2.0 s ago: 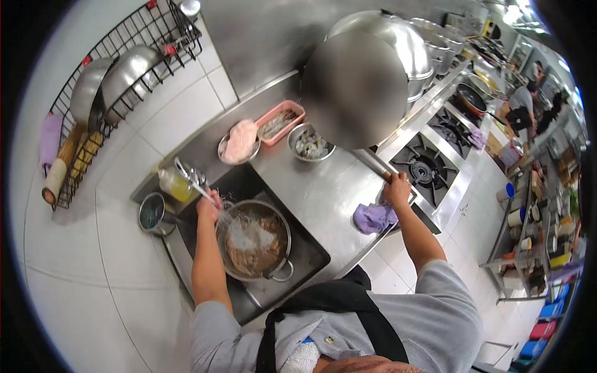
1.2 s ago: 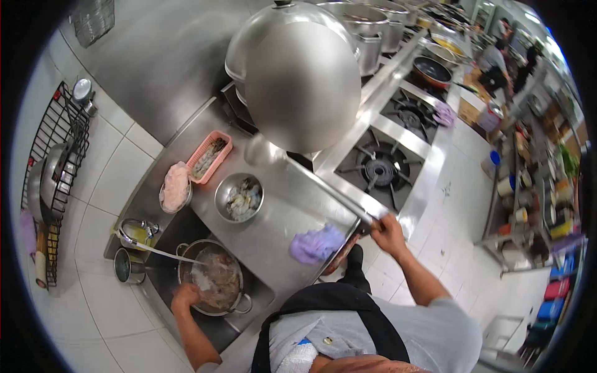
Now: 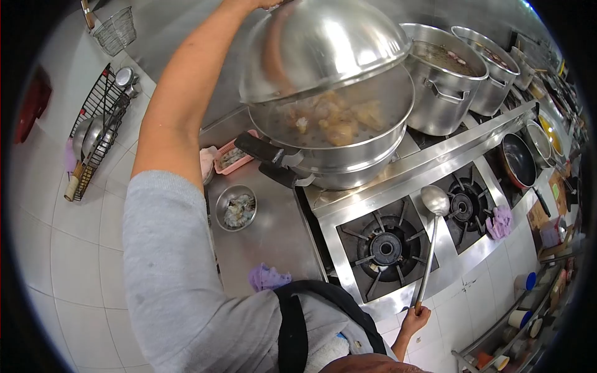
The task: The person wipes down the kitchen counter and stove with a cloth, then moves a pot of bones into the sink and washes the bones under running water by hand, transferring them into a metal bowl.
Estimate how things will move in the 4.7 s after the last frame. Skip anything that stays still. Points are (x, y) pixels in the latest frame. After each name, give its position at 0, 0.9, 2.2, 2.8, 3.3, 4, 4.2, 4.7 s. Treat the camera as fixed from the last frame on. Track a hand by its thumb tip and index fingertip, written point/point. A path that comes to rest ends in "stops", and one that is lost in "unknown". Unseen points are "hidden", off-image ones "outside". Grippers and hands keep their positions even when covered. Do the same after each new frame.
long steel ladle: (433, 242) (425, 237) (377, 252) stops
domed steel steamer lid: (322, 48) (311, 78) stops
purple cloth: (269, 278) (269, 278) (254, 279) (240, 284) (209, 271) (184, 248) stops
two-handled steel pot: (199, 246) (199, 246) (199, 246) (205, 244) (174, 253) (167, 260) stops
left hand: outside/(283, 4) (151, 175)/(157, 158) (173, 270)/(178, 271) (150, 288)/(154, 287) (147, 292)/(151, 290) (149, 286)/(154, 285) stops
right hand: (415, 310)/(417, 312) (416, 297)/(427, 294) (245, 275)/(252, 273) (238, 274)/(236, 274) (201, 264)/(200, 263) (177, 241)/(176, 239) (177, 240)/(176, 239) (178, 245)/(177, 239)

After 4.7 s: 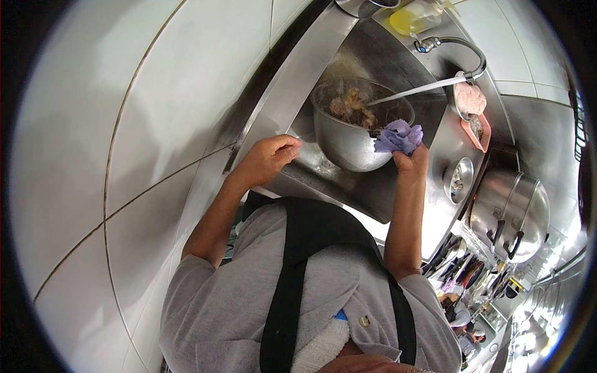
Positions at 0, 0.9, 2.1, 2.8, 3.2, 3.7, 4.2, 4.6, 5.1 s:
purple cloth: (399, 137) (397, 129) (397, 114) (369, 197) (362, 170) (412, 220) (425, 285) (415, 268) (422, 280)
two-handled steel pot: (361, 124) (359, 121) (356, 118) (362, 146) (363, 124) (374, 102) stops
left hand: (295, 152)/(298, 148) (292, 152)/(296, 147) (291, 150)/(295, 146) (315, 148)/(317, 145) (316, 162)/(316, 157) (395, 208)/(394, 200) (465, 203)/(461, 204) (533, 250)/(538, 238) unknown
right hand: (403, 137)/(405, 124) (396, 139)/(397, 121) (398, 115)/(400, 100) (381, 191)/(377, 186) (376, 166)/(373, 158) (428, 226)/(424, 216) (420, 292)/(425, 291) (405, 267)/(416, 270) (424, 285)/(424, 286)

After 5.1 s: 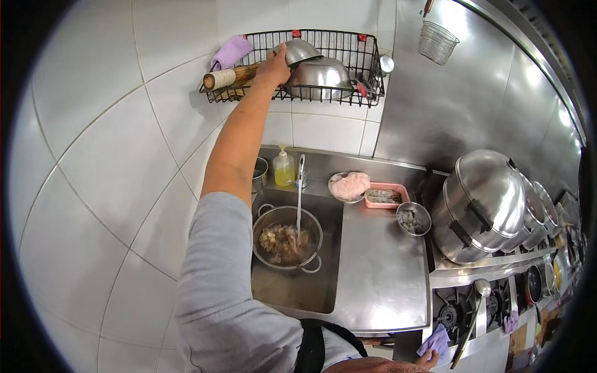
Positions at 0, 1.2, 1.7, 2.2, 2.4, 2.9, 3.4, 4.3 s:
steel mixing bowl: (320, 78) (322, 53) (343, 133) (358, 226) (361, 257) (361, 247) stops
left hand: (287, 69)/(283, 44) (241, 52)/(222, 49) unknown
right hand: (432, 346)/(437, 347) (323, 44)/(320, 27) unknown

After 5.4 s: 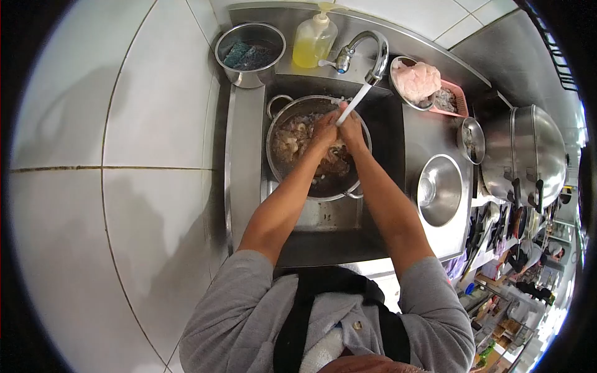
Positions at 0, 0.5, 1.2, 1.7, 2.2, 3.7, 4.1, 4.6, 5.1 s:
smooth yellowish bone piece: (340, 123) (337, 137) (334, 136) (333, 121) (330, 133) (437, 188) stops
knobby pale bone piece: (288, 143) (288, 143) (288, 143) (288, 143) (288, 143) (288, 143) (295, 141) (339, 139) (331, 132)
left hand: (340, 119)/(340, 116) (335, 112)/(338, 116) (333, 126)/(332, 123) (330, 122)/(332, 119) (328, 122)/(333, 121) (328, 162)/(328, 157) (293, 156)/(292, 142) (346, 119)/(335, 124) (333, 119)/(332, 118)
right hand: (350, 104)/(339, 114) (340, 112)/(345, 113) (337, 123)/(341, 113) (335, 110)/(339, 108) (335, 111)/(333, 113) (435, 194)/(438, 188) (363, 188)/(362, 180) (349, 117)/(342, 125) (341, 112)/(344, 112)

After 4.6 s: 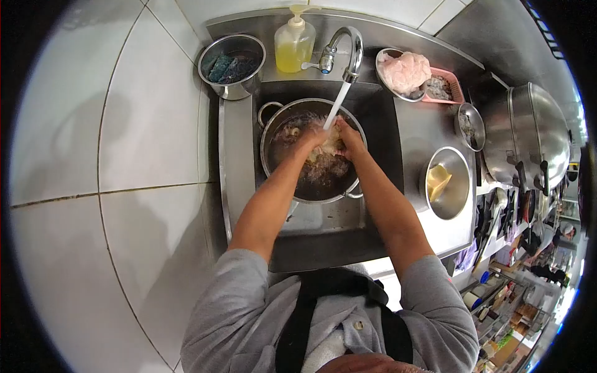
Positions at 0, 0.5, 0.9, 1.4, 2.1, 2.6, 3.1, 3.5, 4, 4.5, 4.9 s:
knobby pale bone piece: (329, 141) (321, 134) (328, 138) (325, 137) (329, 137) (322, 130) (325, 130) (327, 138) (321, 116) (327, 142) (337, 175)
left hand: (337, 119)/(327, 125) (323, 120)/(324, 120) (334, 124)/(327, 121) (328, 124)/(318, 119) (324, 125)/(331, 131) (323, 113)/(316, 110) (331, 127)/(325, 120) (321, 120)/(318, 117) (317, 112)/(329, 114) (312, 127)/(327, 141) (317, 152)/(325, 174)
right hand: (339, 117)/(334, 126) (330, 113)/(334, 112) (334, 117)/(332, 120) (336, 118)/(326, 127) (333, 106)/(334, 120) (329, 119)/(335, 112) (333, 108)/(331, 120) (324, 118)/(328, 119) (328, 107)/(333, 104) (333, 143)/(333, 127) (334, 179)/(339, 161)

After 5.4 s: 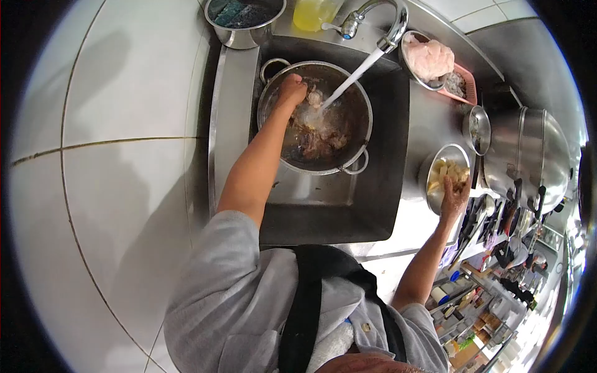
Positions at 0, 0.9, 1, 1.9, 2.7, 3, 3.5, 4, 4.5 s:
left hand: (305, 83)/(300, 79) (333, 151)/(331, 146) (334, 144)/(337, 140) (343, 137)/(341, 132) (344, 90)/(341, 89) (321, 89)/(323, 90) (330, 90)/(337, 90) (332, 89)/(331, 88) (327, 90)/(336, 98)
right hand: (450, 176)/(467, 173) (442, 209)/(448, 204) (425, 222)/(430, 217) (375, 230)/(377, 228) (347, 93)/(340, 95) (332, 89)/(329, 87) (340, 89)/(340, 84) (334, 86)/(335, 87) (342, 85)/(337, 84)

